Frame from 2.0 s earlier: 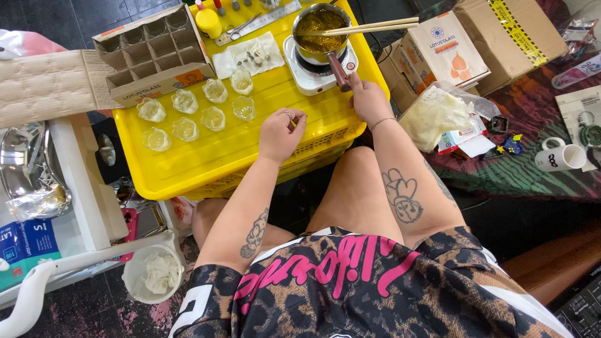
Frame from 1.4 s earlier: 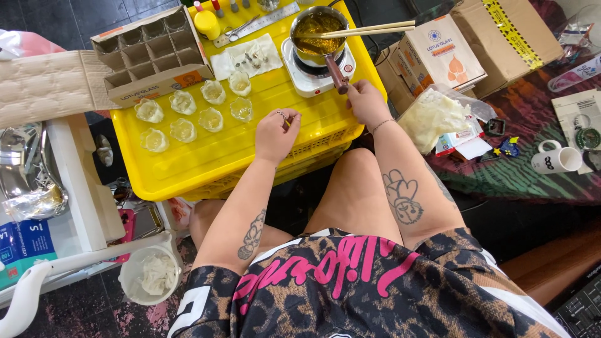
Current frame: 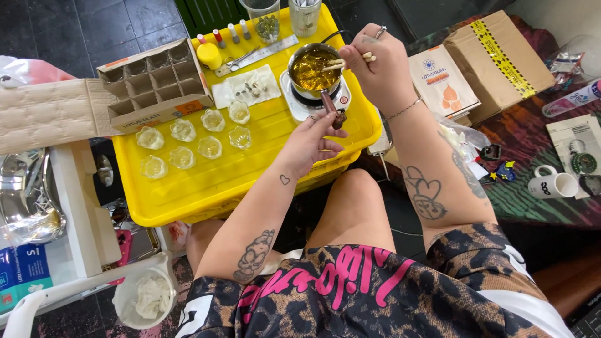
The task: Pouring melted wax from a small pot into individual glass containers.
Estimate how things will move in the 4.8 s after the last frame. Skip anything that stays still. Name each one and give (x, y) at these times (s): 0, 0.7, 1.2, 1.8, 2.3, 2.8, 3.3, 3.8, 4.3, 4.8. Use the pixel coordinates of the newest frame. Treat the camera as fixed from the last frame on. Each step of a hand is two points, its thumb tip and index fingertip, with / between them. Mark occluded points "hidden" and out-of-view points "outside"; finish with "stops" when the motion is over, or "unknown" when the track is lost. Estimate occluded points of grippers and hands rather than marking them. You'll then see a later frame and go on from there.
pair of wooden chopsticks: (349, 62) (350, 56) (329, 61) (325, 65) (330, 68) (339, 69) (340, 65) (346, 59) (339, 59) (325, 61)
right hand: (340, 47)/(351, 60) (344, 33)/(350, 51) (317, 46)/(326, 56) (313, 52)/(322, 60) (319, 51)/(329, 70) (330, 41)/(340, 66) (331, 35)/(343, 57) (338, 30)/(349, 52) (331, 38)/(341, 57) (311, 45)/(327, 61)

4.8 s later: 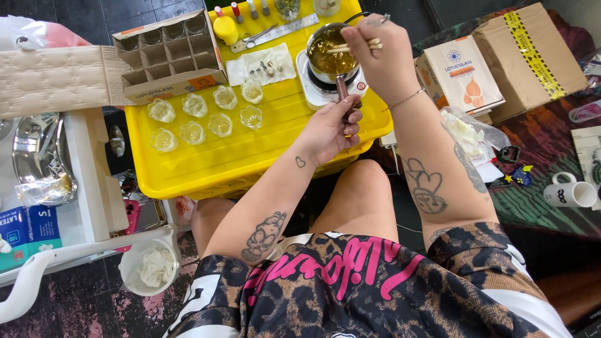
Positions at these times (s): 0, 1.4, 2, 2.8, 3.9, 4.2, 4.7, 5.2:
pair of wooden chopsticks: (354, 47) (365, 46) (365, 43) (368, 51) (353, 50) (360, 59) (354, 59) (354, 58)
right hand: (345, 28)/(358, 47) (355, 25)/(368, 43) (355, 24)/(358, 36) (368, 11)/(373, 48) (351, 31)/(361, 52) (352, 28)/(366, 56) (350, 36)/(361, 56) (346, 39)/(360, 57)

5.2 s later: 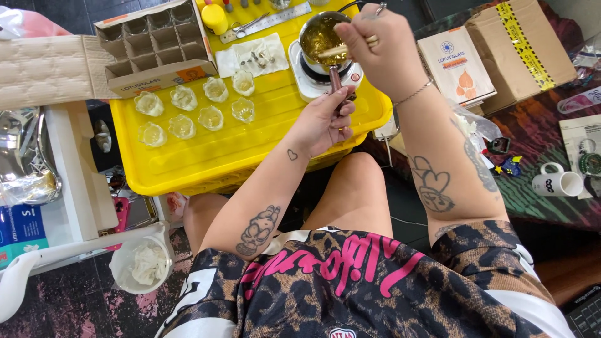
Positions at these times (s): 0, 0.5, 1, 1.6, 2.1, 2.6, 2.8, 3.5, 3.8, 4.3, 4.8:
pair of wooden chopsticks: (347, 48) (344, 44) (344, 41) (347, 35) (343, 38) (348, 36) (362, 29) (362, 38) (344, 35) (342, 37) (348, 36)
right hand: (339, 27)/(353, 47) (340, 26)/(352, 43) (337, 24)/(355, 42) (336, 16)/(349, 31) (336, 20)/(351, 35) (341, 6)/(348, 32) outside/(366, 26) outside/(373, 26) (333, 15)/(349, 35) (334, 19)/(342, 36) (338, 5)/(347, 29)

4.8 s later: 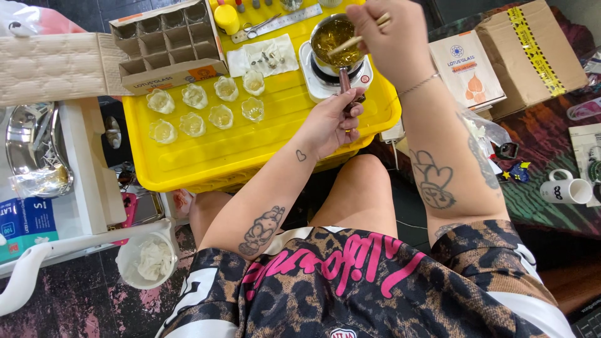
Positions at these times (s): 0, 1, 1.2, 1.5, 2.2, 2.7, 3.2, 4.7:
pair of wooden chopsticks: (359, 38) (366, 41) (349, 39) (368, 45) (361, 47) (371, 45) (372, 41) (352, 44)
right hand: (350, 7)/(358, 31) (357, 9)/(357, 26) (332, 23)/(358, 39) (361, 9)/(376, 30) (354, 15)/(356, 35) (369, 2)/(370, 28) (371, 4)/(382, 25) (347, 25)/(361, 40)

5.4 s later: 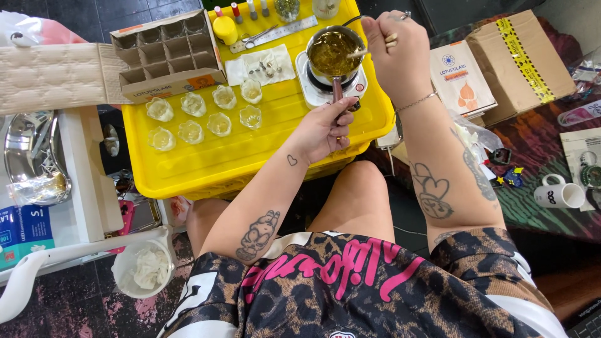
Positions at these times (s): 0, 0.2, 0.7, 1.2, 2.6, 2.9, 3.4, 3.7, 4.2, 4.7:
pair of wooden chopsticks: (372, 47) (354, 56) (367, 51) (369, 43) (377, 47) (382, 46) (365, 50) (381, 47) (369, 36) (353, 49)
right hand: (367, 21)/(381, 39) (341, 33)/(356, 49) (359, 14)/(371, 42) (372, 6)/(376, 36) (382, 15)/(383, 34) (391, 12)/(392, 35) (369, 20)/(374, 42) (389, 6)/(390, 34) (366, 7)/(370, 31) (347, 10)/(353, 38)

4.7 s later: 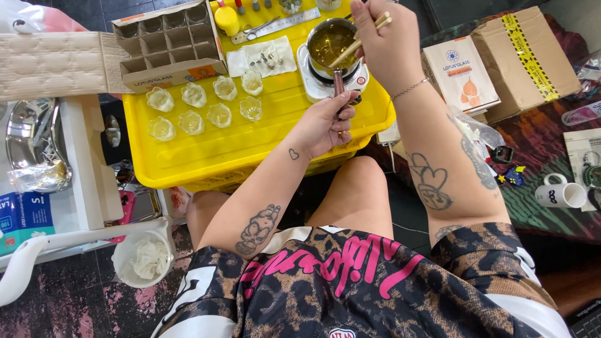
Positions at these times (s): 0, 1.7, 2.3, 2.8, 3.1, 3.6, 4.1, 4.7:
pair of wooden chopsticks: (360, 43) (372, 27) (347, 35) (384, 34) (385, 38) (396, 33) (394, 40) (397, 41)
left hand: (346, 93)/(357, 97) (346, 98)/(360, 97) (347, 95)/(358, 94) (345, 93)/(358, 93) (345, 92)/(355, 94) (344, 89)/(356, 91) (329, 93)/(342, 98) (282, 131)/(298, 125)
right hand: (355, 3)/(360, 33) outside/(366, 12) (348, 6)/(351, 21) (407, 4)/(395, 22) (411, 10)/(400, 26) (435, 5)/(421, 22) (424, 13)/(410, 22) (422, 23)/(407, 35)

